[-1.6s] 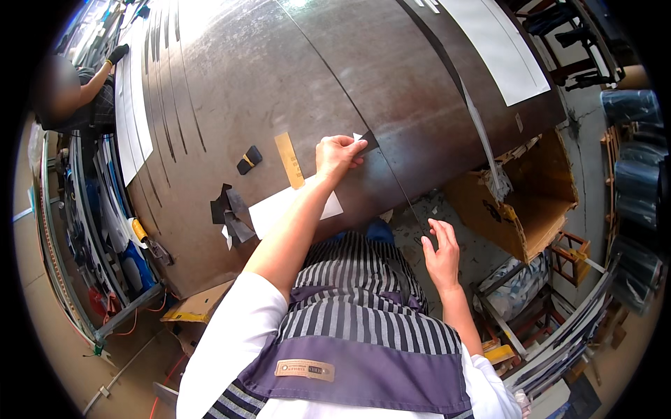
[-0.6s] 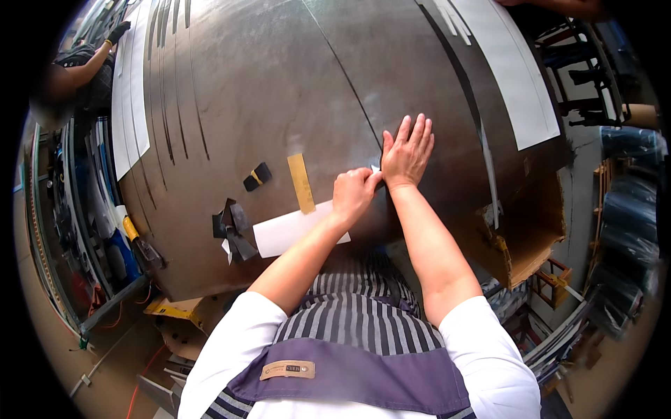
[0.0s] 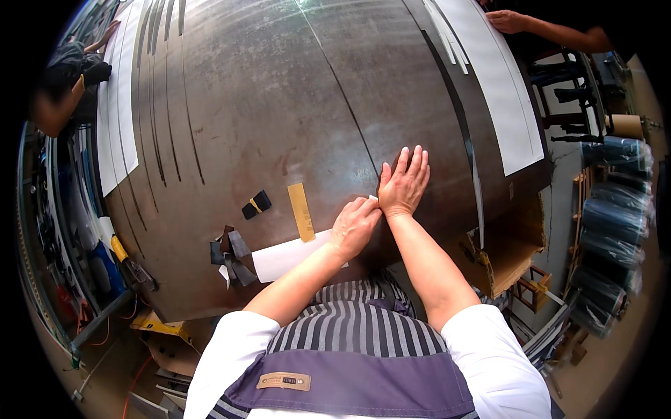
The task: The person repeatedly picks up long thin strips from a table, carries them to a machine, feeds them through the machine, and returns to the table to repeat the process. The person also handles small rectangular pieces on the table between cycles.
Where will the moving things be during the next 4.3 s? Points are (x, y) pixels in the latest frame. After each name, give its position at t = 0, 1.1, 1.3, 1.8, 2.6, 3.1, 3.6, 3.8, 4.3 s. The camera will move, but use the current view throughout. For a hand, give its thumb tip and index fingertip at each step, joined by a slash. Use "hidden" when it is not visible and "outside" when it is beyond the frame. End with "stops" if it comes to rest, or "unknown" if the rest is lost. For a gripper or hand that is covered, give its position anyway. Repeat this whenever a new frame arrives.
long thin black strip: (345, 96) (345, 96) (339, 111) (330, 113) (320, 124) (323, 123) (326, 126) (328, 125) (336, 121)
small black and white patch: (373, 198) (372, 204) (372, 204) (372, 204) (372, 204) (404, 217) (346, 175) stops
left hand: (374, 220)/(378, 213) (370, 196)/(369, 185) (380, 187)/(374, 170) (382, 176)/(378, 158) (374, 227)/(386, 200) (395, 215)/(403, 208) (382, 240)/(395, 213) (389, 243)/(399, 210) (406, 240)/(411, 199)
right hand: (385, 164)/(407, 149) (415, 221)/(419, 210) (412, 265)/(414, 257) (431, 284)/(434, 274) (418, 279)/(417, 269) (421, 279)/(420, 270) (427, 271)/(424, 263) (429, 268)/(430, 261) (431, 268)/(431, 260)

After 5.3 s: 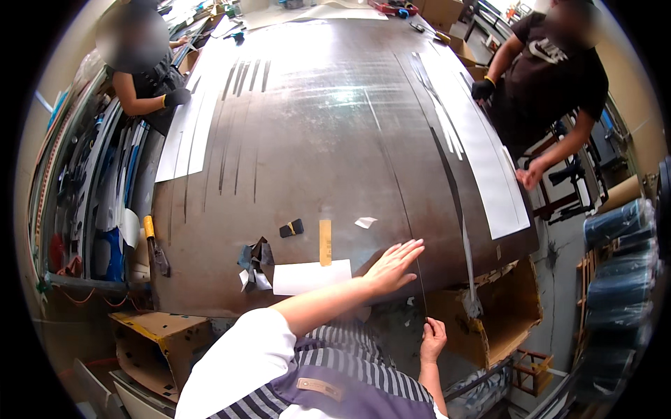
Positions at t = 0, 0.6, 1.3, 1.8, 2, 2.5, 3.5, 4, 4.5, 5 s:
long thin black strip: (396, 180) (244, 187) hidden hidden hidden hidden outside stops
left hand: (414, 278)/(422, 248) (282, 334)/(288, 323) outside unknown
right hand: (426, 324)/(427, 319) (352, 301)/(345, 293) outside outside outside outside stops

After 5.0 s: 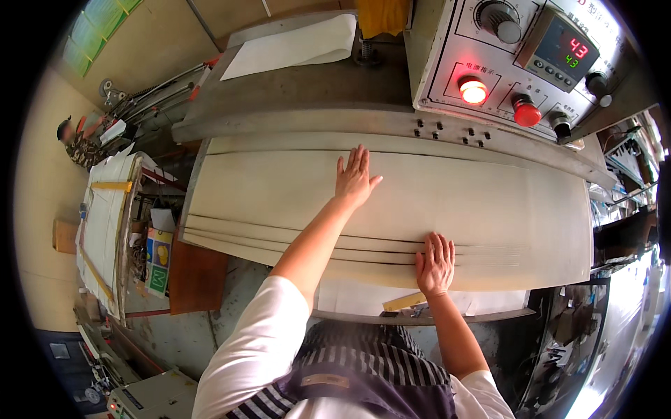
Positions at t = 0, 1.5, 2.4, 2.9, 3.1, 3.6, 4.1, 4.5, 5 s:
long thin black strip: (354, 151) (366, 183) stops
left hand: (378, 178)/(364, 152) (370, 310)/(377, 282) (309, 271)/(300, 246) (307, 276)/(300, 251) (307, 277)/(299, 253) (309, 280)/(300, 254) (316, 280)/(302, 254) (314, 274)/(301, 249) (230, 250)/(229, 240)
right hand: (419, 254)/(428, 237) (444, 282)/(457, 264) (493, 280)/(507, 268) (493, 277)/(509, 261) (493, 279)/(508, 262) unknown

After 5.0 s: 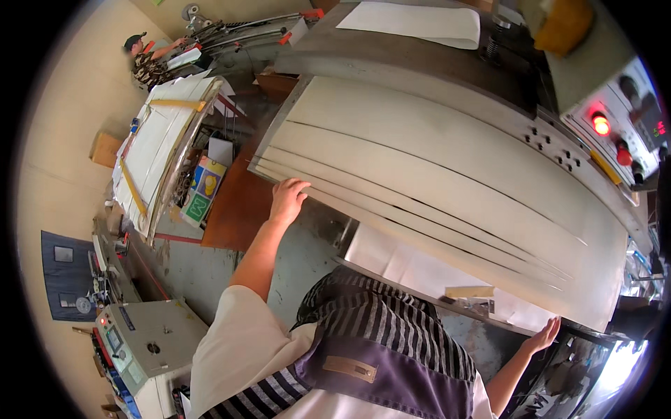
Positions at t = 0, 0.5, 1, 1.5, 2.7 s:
long thin black strip: (414, 230) (372, 215) (356, 189) (267, 199) (149, 138)
left hand: (305, 195)/(308, 185) (282, 182)/(282, 178) (300, 173)/(298, 173) (211, 180)/(214, 177) (169, 158)/(167, 150)
right hand: (552, 321)/(557, 319) (392, 318)/(402, 312) (322, 338)/(328, 335) (280, 293)/(284, 291) (274, 289)/(284, 289)

